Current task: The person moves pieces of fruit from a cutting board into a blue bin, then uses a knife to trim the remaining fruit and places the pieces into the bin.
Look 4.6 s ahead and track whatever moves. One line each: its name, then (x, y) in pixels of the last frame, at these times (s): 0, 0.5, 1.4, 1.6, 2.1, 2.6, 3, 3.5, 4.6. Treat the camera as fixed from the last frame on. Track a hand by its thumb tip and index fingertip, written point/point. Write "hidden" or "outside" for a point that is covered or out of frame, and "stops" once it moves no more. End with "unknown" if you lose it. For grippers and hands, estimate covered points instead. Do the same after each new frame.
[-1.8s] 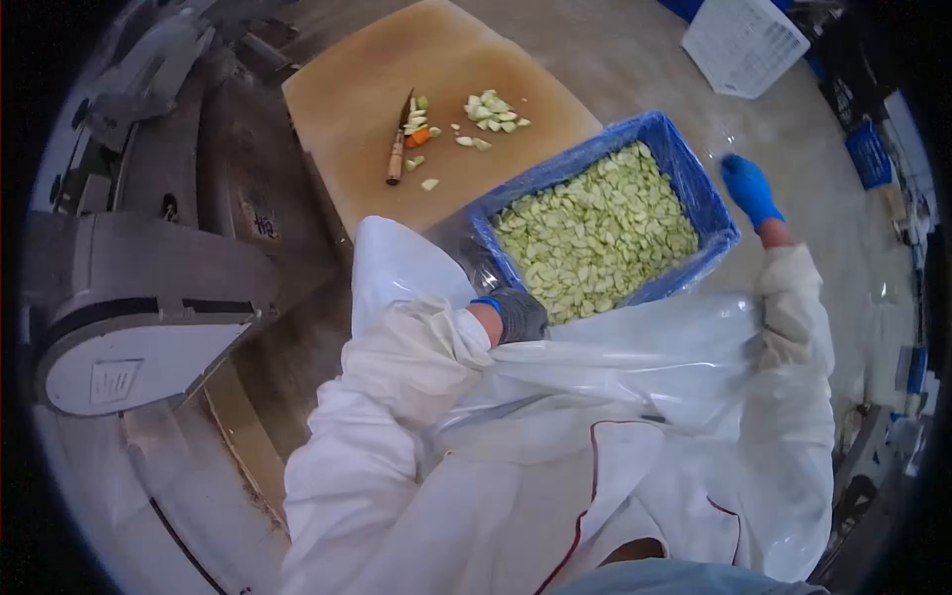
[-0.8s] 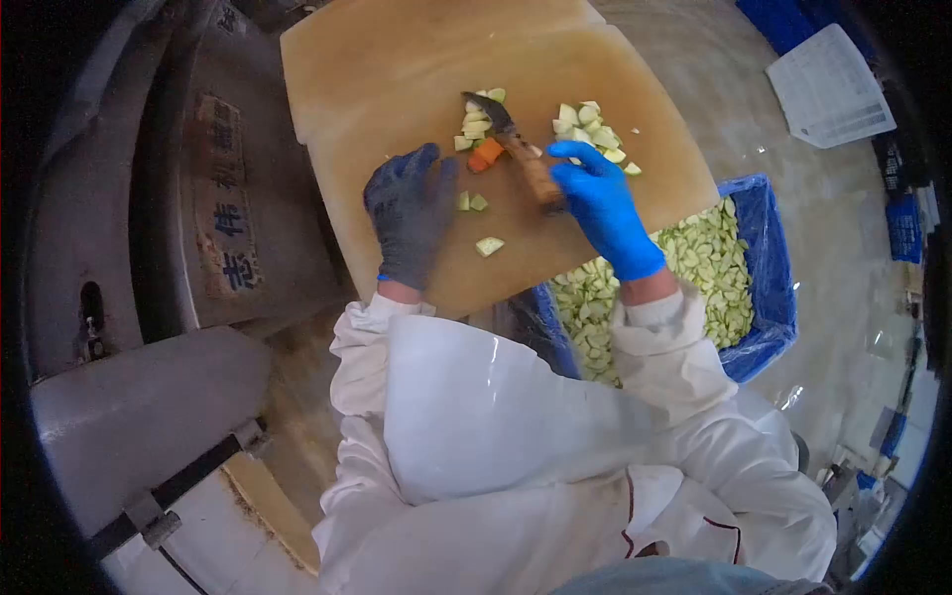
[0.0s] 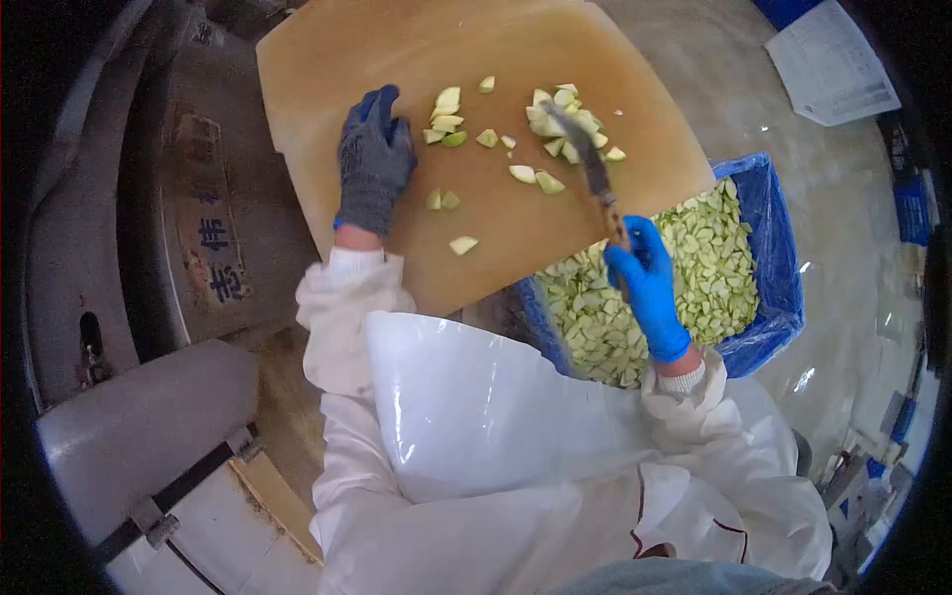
curved knife with wooden handle: (597, 176) (645, 172) (536, 285) (544, 288) (563, 296) (556, 298) (543, 296) (527, 297) (551, 304)
orange carrot piece: (418, 161) (377, 177) stops
pale green fruit wedge: (464, 244) (464, 244) (464, 244) (464, 244) (486, 245) (496, 243) stops
small bunch of green fruit chunks: (446, 118) (530, 125) hidden hidden hidden hidden hidden hidden hidden
left hand: (410, 120)/(391, 97) (532, 97)/(542, 83) (459, 255)/(447, 238) (470, 250)/(461, 238) (475, 259)/(472, 241) (484, 258)/(484, 235) (486, 254)/(483, 237) (477, 252)/(475, 238) (483, 258)/(483, 236)
right hand: (610, 253)/(618, 224) (654, 219)/(670, 191) (555, 329)/(559, 304) (565, 331)/(566, 306) (581, 320)/(566, 310) (571, 315)/(553, 311) (559, 306)/(544, 321) (536, 318)/(526, 314) (564, 327)/(550, 323)

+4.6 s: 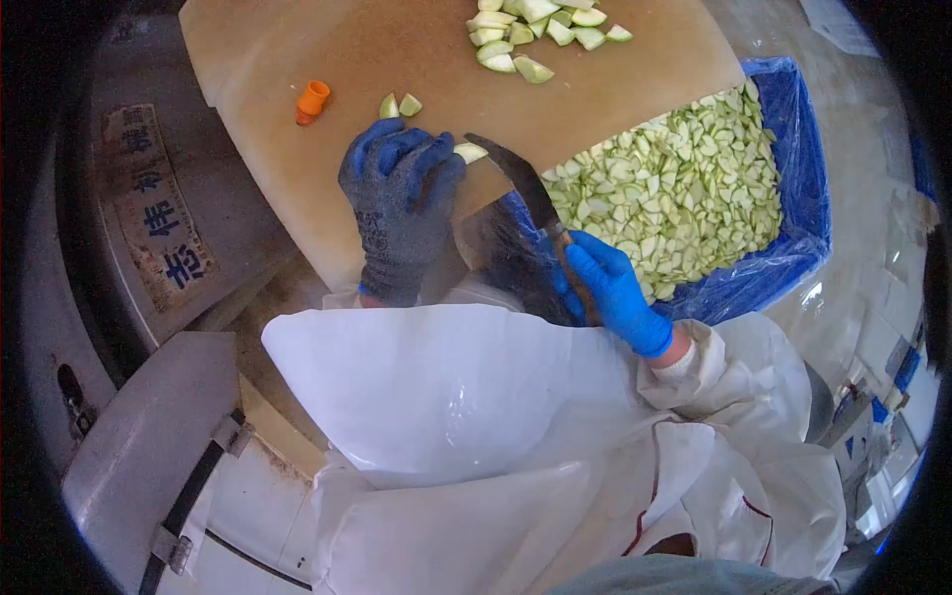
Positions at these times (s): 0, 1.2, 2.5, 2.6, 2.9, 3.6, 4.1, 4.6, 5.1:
curved knife with wooden handle: (549, 222) (548, 219) (513, 230) (517, 226) (569, 208) (568, 207) (706, 231) (665, 233) (641, 209)
pale green fruit wedge: (470, 152) (467, 151) (464, 155) (480, 153) (465, 156) (479, 177) hidden hidden hidden
left hand: (455, 173)/(448, 145) (455, 174)/(449, 147) (435, 164)/(437, 144) (443, 176)/(457, 155) (363, 178)/(369, 149) (443, 205)/(447, 163) (448, 167)/(436, 139) (493, 199)/(498, 169) (482, 180)/(480, 154)
right hand: (567, 248)/(550, 242) (567, 240)/(547, 249) (531, 257)/(521, 244) (539, 258)/(530, 238) (583, 249)/(580, 232) (598, 242)/(595, 211) (720, 264)/(716, 241) (681, 257)/(682, 242) (650, 228)/(652, 223)

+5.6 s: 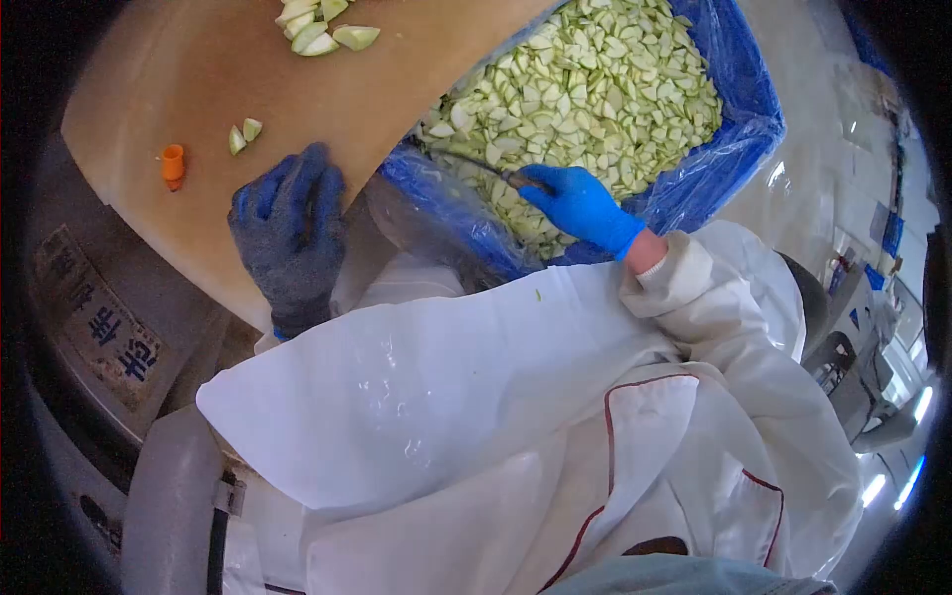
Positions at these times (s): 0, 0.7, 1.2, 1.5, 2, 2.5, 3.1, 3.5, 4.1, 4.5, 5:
curved knife with wooden handle: (500, 174) (434, 139) (397, 134) (380, 145) (393, 167) (418, 129) (434, 78) (545, 69) (502, 93) (384, 162) (368, 176)
small green fruit chunk: (251, 129) (273, 123) (270, 124) (276, 121) (273, 118) (264, 75) (283, 82) hidden hidden hidden hidden
small green fruit chunk: (236, 140) (236, 140) (236, 140) (236, 140) (236, 140) (236, 140) (236, 140) (236, 140) (236, 140) (270, 158) (273, 157)
left hand: (332, 176)/(318, 151) (273, 160)/(250, 130) (275, 148)/(256, 133) (284, 145)/(265, 133) (276, 142)/(254, 140) (277, 147)/(256, 128) (274, 125)/(269, 95) (338, 155)/(331, 129) (390, 205)/(391, 178) (254, 181)/(234, 166) (261, 178)/(242, 162)
right hand: (531, 184)/(532, 172) (478, 162)/(464, 169) (434, 155)/(424, 162) (408, 164)/(401, 175) (422, 187)/(420, 183) (454, 156)/(442, 160) (485, 98)/(480, 71) (587, 110)/(573, 81) (540, 130)/(526, 108) (418, 182)/(410, 190) (396, 189)/(390, 213)

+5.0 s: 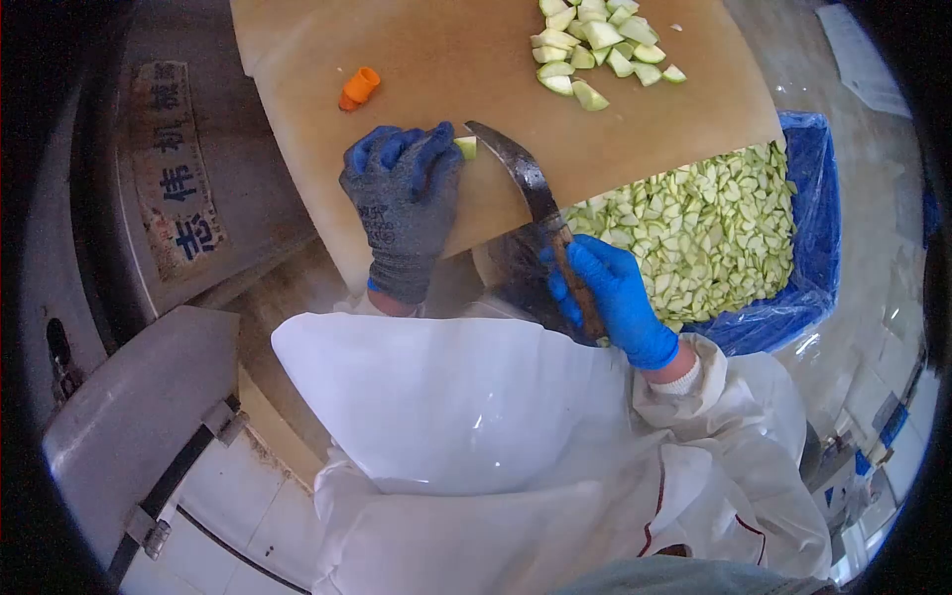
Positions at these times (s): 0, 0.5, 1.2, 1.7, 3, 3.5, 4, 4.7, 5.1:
curved knife with wooden handle: (549, 216) (529, 214) (568, 251) (603, 220) (600, 219) (581, 217) (580, 227) (656, 223) (709, 271)
small green fruit chunk: (466, 147) (465, 146) (467, 147) (467, 147) (534, 139) (533, 140) (533, 142) (557, 179) hidden
left hand: (450, 158)/(446, 134) (449, 159)/(442, 143) (441, 159)/(437, 129) (457, 175)/(446, 145) (525, 148)/(516, 139) (515, 160)/(515, 140) (508, 144)/(492, 120) (485, 174)/(490, 147) (580, 213)/(599, 184)
right hand: (572, 241)/(547, 255) (545, 251)/(532, 247) (594, 282)/(587, 272) (615, 262)/(609, 258) (620, 257)/(601, 255) (597, 252)/(578, 261) (598, 261)/(586, 264) (679, 259)/(672, 239) (734, 311)/(734, 284)

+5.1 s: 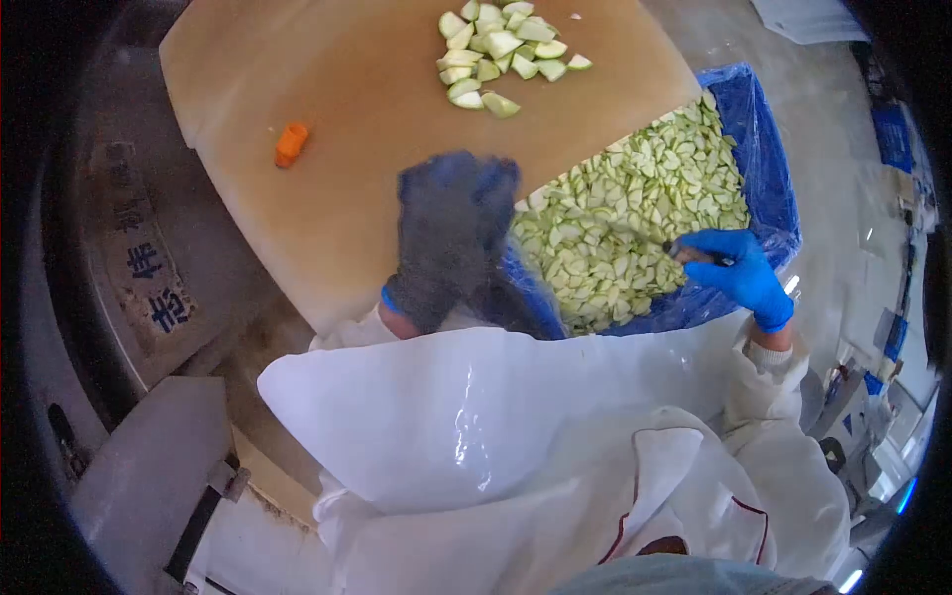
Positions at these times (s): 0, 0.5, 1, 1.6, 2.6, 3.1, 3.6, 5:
curved knife with wooden handle: (654, 241) (716, 178) (563, 236) (533, 231) (555, 227) (538, 224) stops
pale green fruit wedge: (501, 104) (497, 131) (491, 165) (487, 161) (481, 158) (476, 157) (468, 155) (469, 155)
left hand: (510, 216)/(522, 184) (492, 167)/(505, 134) (480, 179)/(474, 156) (480, 178)/(468, 161) (459, 167)/(457, 148) (459, 167)/(454, 152) (452, 163)/(433, 125) (448, 166)/(450, 146)
right hand: (689, 272)/(683, 246) (748, 200)/(745, 174) (583, 266)/(570, 273) (550, 264)/(541, 267) (577, 260)/(558, 270) (552, 257)/(539, 262) (561, 258)/(552, 255) (559, 249)/(545, 261)

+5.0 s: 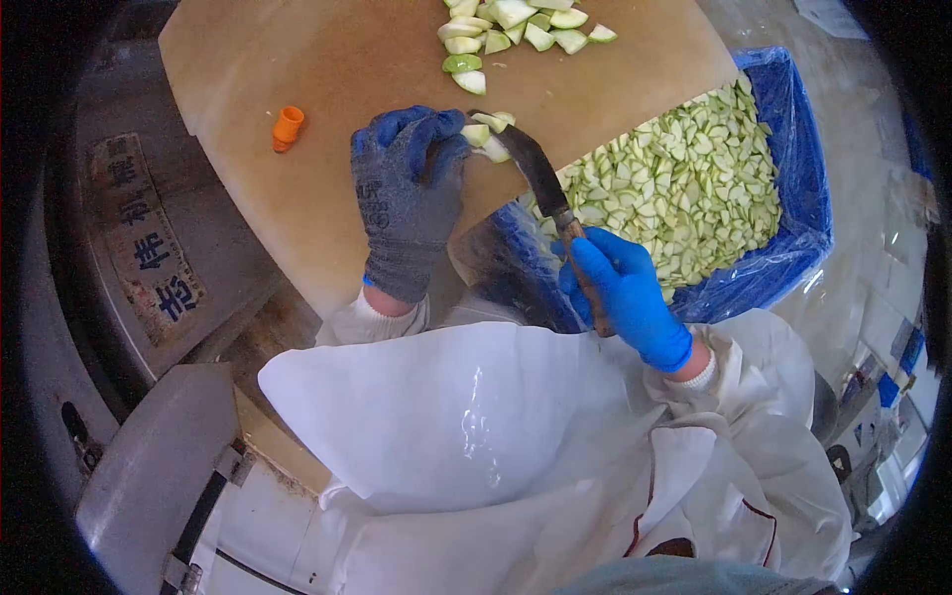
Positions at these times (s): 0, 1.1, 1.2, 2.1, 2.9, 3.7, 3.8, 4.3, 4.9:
curved knife with wooden handle: (558, 210) (566, 226) (622, 204) (663, 221) (633, 168) (581, 229) (581, 229) (575, 226) (557, 227)
pale green fruit wedge: (470, 82) (470, 82) (470, 82) (470, 82) (476, 112) (505, 151) (505, 151) (505, 150) (496, 149)
green-skinned fruit wedge: (463, 64) (463, 64) (463, 64) (463, 64) (472, 75) (495, 116) stops
left hand: (453, 148)/(455, 127) (433, 138)/(427, 103) (434, 140)/(438, 102) (492, 210)/(514, 169) (465, 123)/(482, 85) (497, 165)/(479, 145) (494, 163)/(475, 143) (496, 164)/(475, 143) (485, 159)/(462, 137)
right hand: (575, 241)/(560, 252) (593, 263)/(585, 256) (630, 245)/(622, 232) (710, 241)/(699, 212) (654, 209)/(638, 197) (602, 265)/(584, 270) (599, 265)/(582, 270) (593, 261)/(576, 267) (578, 261)/(569, 276)

